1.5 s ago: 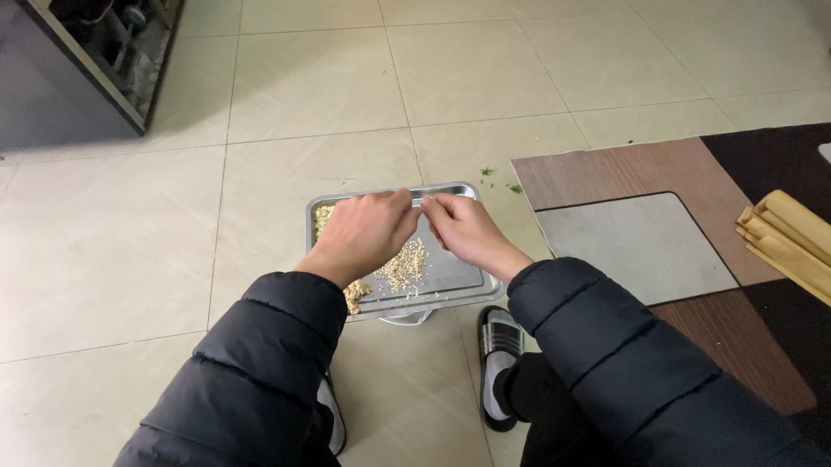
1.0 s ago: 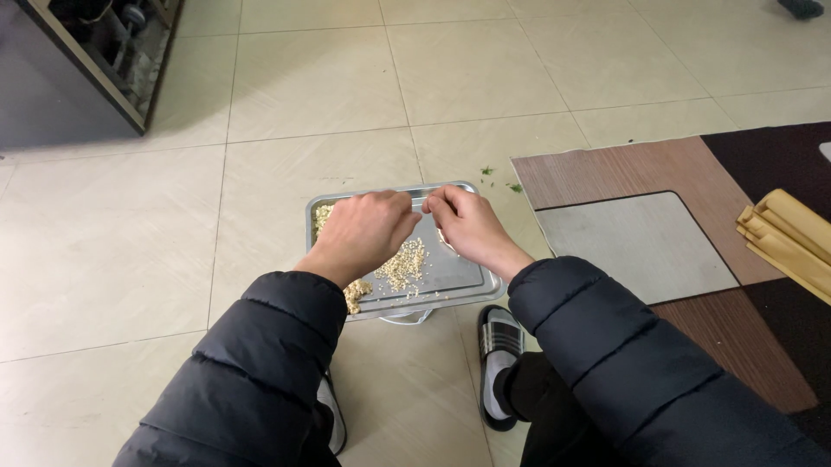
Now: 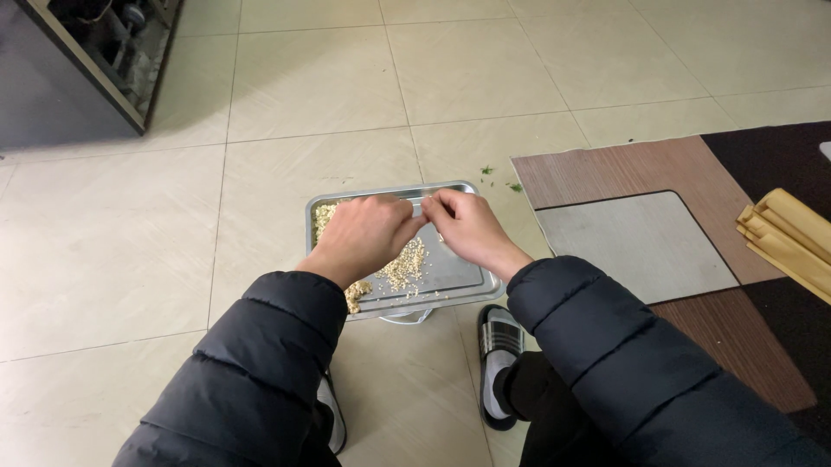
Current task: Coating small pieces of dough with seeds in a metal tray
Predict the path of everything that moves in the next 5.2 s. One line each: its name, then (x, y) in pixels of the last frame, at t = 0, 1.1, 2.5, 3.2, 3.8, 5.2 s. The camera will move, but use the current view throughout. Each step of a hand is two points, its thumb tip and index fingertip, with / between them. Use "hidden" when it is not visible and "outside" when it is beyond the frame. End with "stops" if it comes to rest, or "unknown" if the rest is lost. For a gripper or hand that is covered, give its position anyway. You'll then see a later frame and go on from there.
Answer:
left hand: (415, 221)/(395, 230) (410, 210)/(398, 217) (421, 207)/(425, 202) (414, 213)/(419, 196) (414, 205)/(417, 199) (405, 207)/(397, 219)
right hand: (426, 203)/(427, 223) (433, 200)/(434, 210) (427, 205)/(422, 212) (431, 198)/(420, 210) (423, 196)/(415, 217) (458, 179)/(452, 188)

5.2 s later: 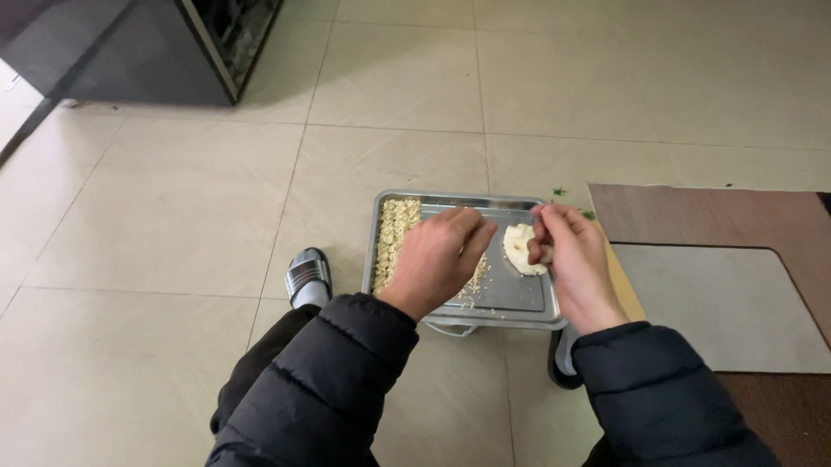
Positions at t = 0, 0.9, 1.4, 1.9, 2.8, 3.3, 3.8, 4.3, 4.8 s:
left hand: (488, 228)/(476, 238) (489, 231)/(480, 236) (486, 221)/(471, 236) (496, 238)/(506, 220) (494, 238)/(495, 237) (496, 218)/(479, 234) (495, 220)/(472, 241) (492, 219)/(466, 244) (492, 227)/(496, 220)
right hand: (546, 205)/(537, 214) (543, 204)/(536, 234) (541, 208)/(535, 238) (506, 227)/(496, 241) (504, 232)/(495, 246) (524, 213)/(521, 243) (525, 214)/(515, 233) (528, 215)/(518, 228) (516, 219)/(507, 235)

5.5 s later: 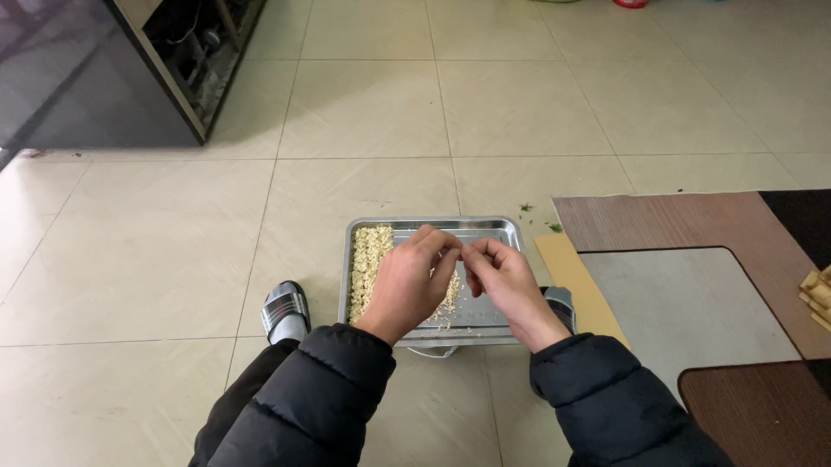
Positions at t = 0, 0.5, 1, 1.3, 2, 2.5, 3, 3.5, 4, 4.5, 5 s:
left hand: (454, 255)/(458, 255) (452, 246)/(440, 259) (456, 250)/(434, 272) (447, 254)/(452, 238) (456, 257)/(457, 253) (446, 239)/(441, 250) (459, 252)/(446, 263) (460, 253)/(441, 272) (442, 245)/(453, 237) (457, 261)/(461, 254) (457, 244)/(445, 258)
right hand: (462, 250)/(457, 265) (478, 239)/(475, 263) (478, 242)/(470, 259) (473, 245)/(466, 255) (465, 249)/(457, 268) (474, 247)/(470, 269) (474, 245)/(463, 261) (478, 241)/(471, 263) (482, 242)/(472, 251) (467, 251)/(456, 266) (475, 254)/(466, 242)

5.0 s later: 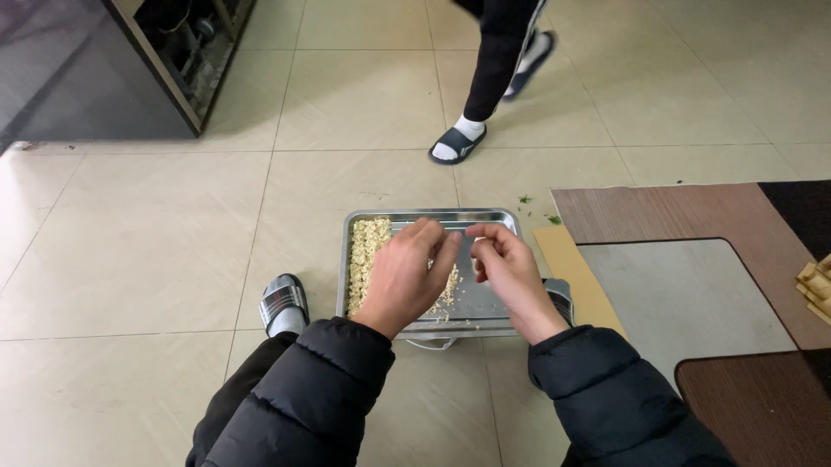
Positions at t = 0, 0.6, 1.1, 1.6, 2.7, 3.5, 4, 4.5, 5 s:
left hand: (456, 238)/(444, 252) (461, 248)/(440, 265) (475, 266)/(474, 247) (464, 254)/(460, 249) (451, 232)/(447, 245) (456, 249)/(455, 250) (448, 234)/(444, 241) (451, 240)/(449, 245) (442, 241)/(451, 230)
right hand: (474, 248)/(465, 236) (492, 245)/(477, 229) (480, 244)/(470, 214) (474, 238)/(453, 239) (476, 232)/(453, 250) (466, 243)/(458, 259) (470, 235)/(470, 257) (485, 228)/(471, 248) (477, 235)/(475, 241)

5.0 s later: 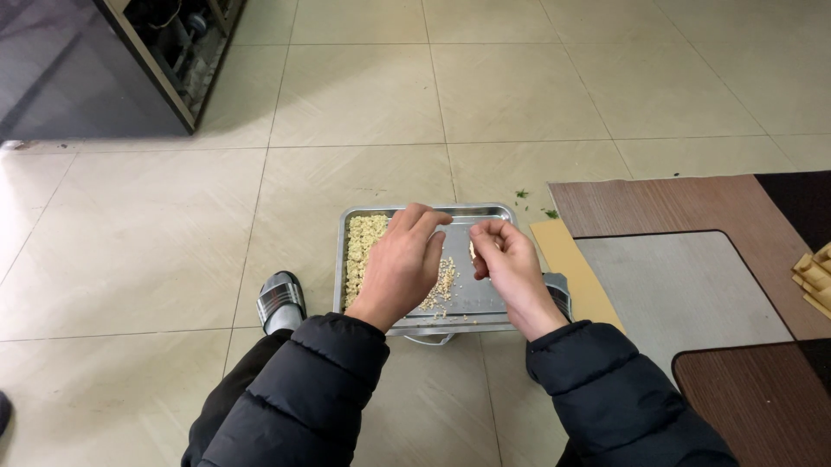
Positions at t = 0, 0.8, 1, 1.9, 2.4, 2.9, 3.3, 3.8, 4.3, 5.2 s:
left hand: (439, 236)/(447, 225) (453, 246)/(452, 244) (453, 246)/(450, 246) (454, 236)/(432, 257) (453, 240)/(433, 261) (455, 246)/(461, 234) (451, 244)/(455, 240) (449, 250)/(442, 252) (443, 235)/(442, 240) (443, 243)/(439, 247)
right hand: (474, 230)/(472, 236) (465, 236)/(456, 253) (462, 237)/(456, 253) (476, 225)/(464, 249) (478, 223)/(469, 250) (464, 231)/(456, 249) (462, 234)/(454, 251) (460, 245)/(454, 257) (464, 231)/(462, 247) (469, 227)/(459, 250)

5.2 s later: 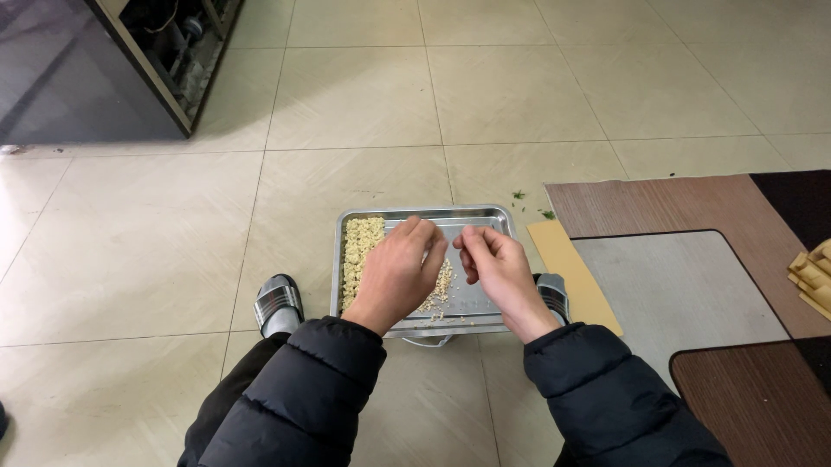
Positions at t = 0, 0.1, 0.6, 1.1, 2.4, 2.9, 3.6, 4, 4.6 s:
left hand: (440, 244)/(436, 248) (440, 248)/(442, 237) (449, 249)/(453, 243) (446, 247)/(450, 244) (440, 238)/(441, 241) (437, 240)/(436, 241) (448, 246)/(450, 242) (443, 243)/(444, 242) (444, 242)/(438, 251)
right hand: (465, 228)/(456, 251) (469, 226)/(459, 253) (455, 236)/(450, 253) (455, 237)/(448, 251) (470, 226)/(460, 251) (474, 228)/(468, 249) (460, 236)/(449, 251) (459, 245)/(453, 258) (461, 234)/(455, 250)

